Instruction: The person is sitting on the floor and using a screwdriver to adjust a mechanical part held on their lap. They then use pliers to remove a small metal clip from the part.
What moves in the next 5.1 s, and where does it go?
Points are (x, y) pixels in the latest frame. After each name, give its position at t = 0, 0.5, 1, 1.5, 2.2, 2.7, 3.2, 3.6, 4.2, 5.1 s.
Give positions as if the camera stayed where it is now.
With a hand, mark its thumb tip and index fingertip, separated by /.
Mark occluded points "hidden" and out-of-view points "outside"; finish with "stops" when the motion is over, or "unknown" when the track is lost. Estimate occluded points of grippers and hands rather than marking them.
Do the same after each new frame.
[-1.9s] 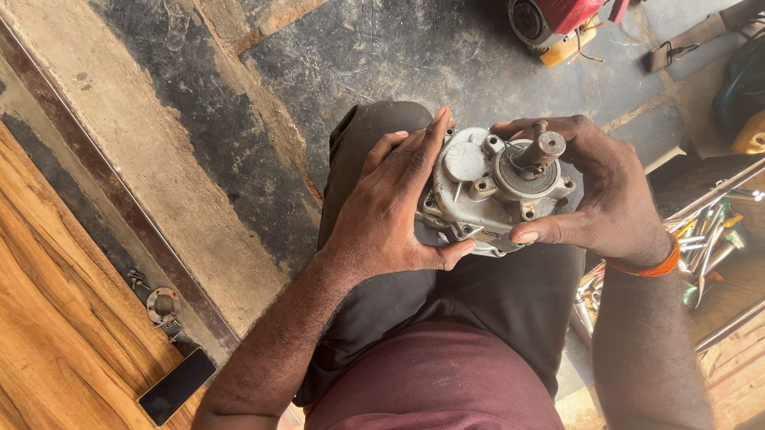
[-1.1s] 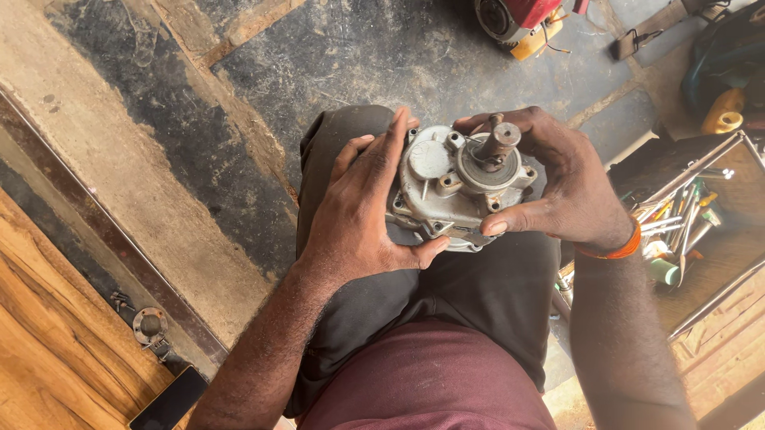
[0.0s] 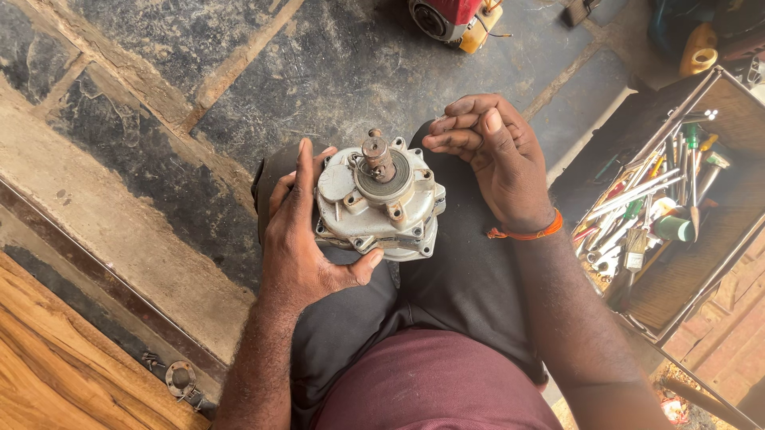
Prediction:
silver metal gearbox with shaft: (378, 199) (379, 200) (383, 190) (392, 180) (391, 181) (392, 181) (393, 183) (393, 184) (391, 186) (382, 188)
small metal wire clip: (380, 172) (381, 179) (390, 144) (399, 118) (400, 120) (401, 122) (404, 128) (405, 130) (403, 134) (389, 144)
left hand: (382, 249)/(303, 147) (386, 251)/(304, 149) (383, 238)/(307, 135) (391, 231)/(313, 127) (389, 232)/(310, 129) (392, 232)/(313, 129) (395, 233)/(314, 129) (396, 235)/(315, 131) (395, 236)/(314, 133) (384, 240)/(308, 140)
right hand: (495, 115)/(456, 112) (488, 114)/(456, 111) (480, 129)/(462, 122) (458, 213)/(452, 191) (463, 204)/(463, 188) (441, 210)/(451, 186) (444, 209)/(460, 191) (450, 207)/(453, 188) (457, 193)/(467, 181) (534, 159)/(527, 166)

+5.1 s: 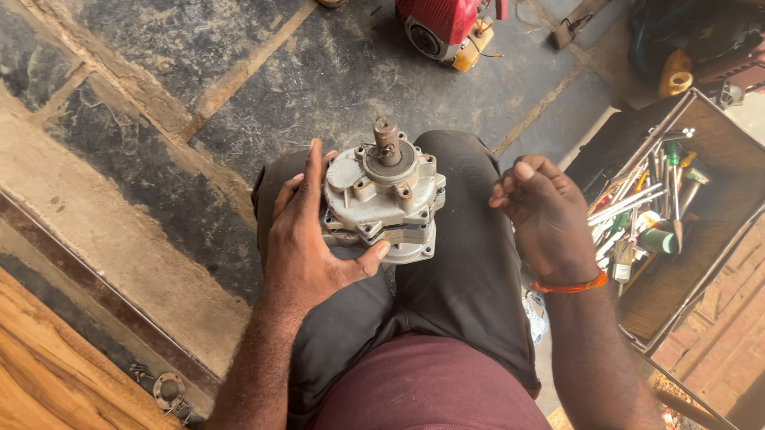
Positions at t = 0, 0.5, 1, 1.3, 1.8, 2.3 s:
silver metal gearbox with shaft: (381, 193) (383, 208) (386, 223) (387, 231) (400, 231) (407, 215)
small metal wire clip: (388, 152) (390, 184) hidden hidden hidden hidden
left hand: (383, 244)/(311, 145) (388, 255)/(319, 160) (385, 272)/(331, 180) (388, 283)/(336, 186) (416, 302)/(378, 189) (427, 266)/(417, 207)
right hand: (526, 168)/(519, 175) (562, 146)/(571, 142) (574, 140)/(587, 135) (564, 139)/(580, 138) (506, 163)/(524, 152) (492, 179)/(498, 153)

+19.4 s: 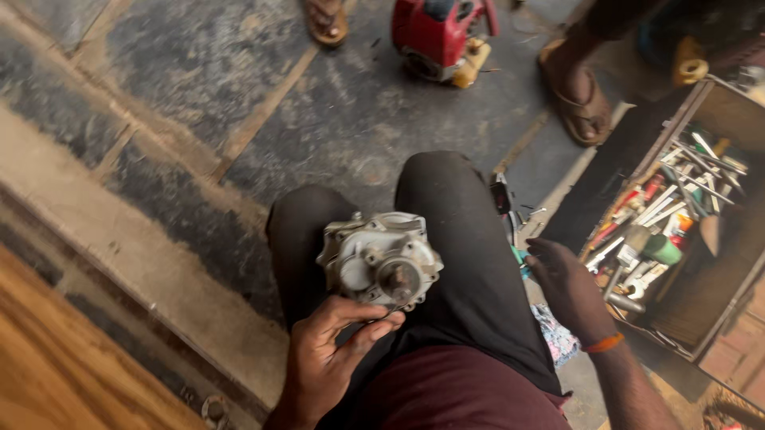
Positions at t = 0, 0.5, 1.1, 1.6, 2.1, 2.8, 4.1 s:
small metal wire clip: hidden (427, 316) (410, 317) (337, 327) (320, 336) (409, 315) (406, 324)
green-handled pliers: (518, 254) (518, 254) (518, 254) (518, 254) (518, 254) (590, 247) (468, 356)
left hand: (383, 319)/(382, 306) (423, 351)/(413, 329) (413, 333)/(397, 308) (350, 331)/(350, 320) (325, 342)/(325, 332) (413, 324)/(406, 312) (399, 333)/(402, 320)
right hand: (526, 258)/(528, 240) (444, 331)/(448, 304) (431, 322)/(410, 306) (364, 329)/(355, 321) (517, 262)/(533, 247) (571, 253)/(582, 234) (486, 384)/(478, 329)

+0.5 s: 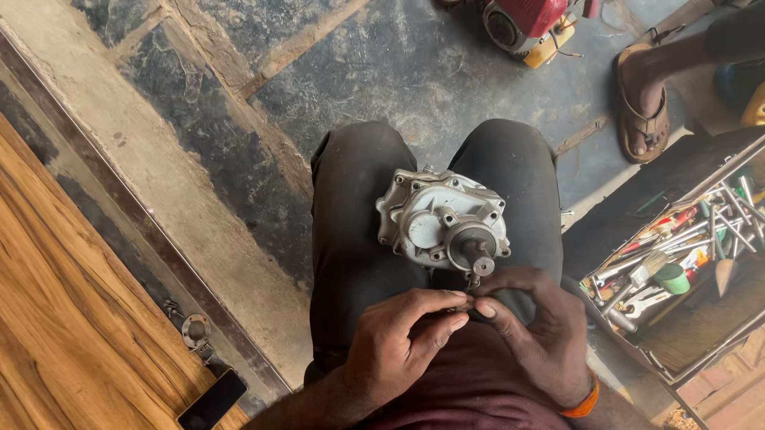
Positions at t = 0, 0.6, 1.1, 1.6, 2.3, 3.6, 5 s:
small metal wire clip: (471, 287) (461, 283) (364, 276) (345, 281) (459, 281) (457, 289) (462, 294)
green-handled pliers: (558, 257) (558, 257) (558, 257) (558, 257) (631, 260) (510, 335) (513, 333)
left hand: (461, 320)/(456, 296) (461, 300)/(449, 271) (377, 283)/(377, 273) (349, 288)/(349, 279) (465, 291)/(455, 278) (451, 296)/(450, 284) (450, 305)/(451, 279)
right hand: (482, 306)/(493, 280) (477, 293)/(470, 272) (418, 284)/(412, 273) (547, 257)/(566, 247) (598, 262)/(610, 247) (500, 365)/(501, 312) (506, 357)/(494, 338)

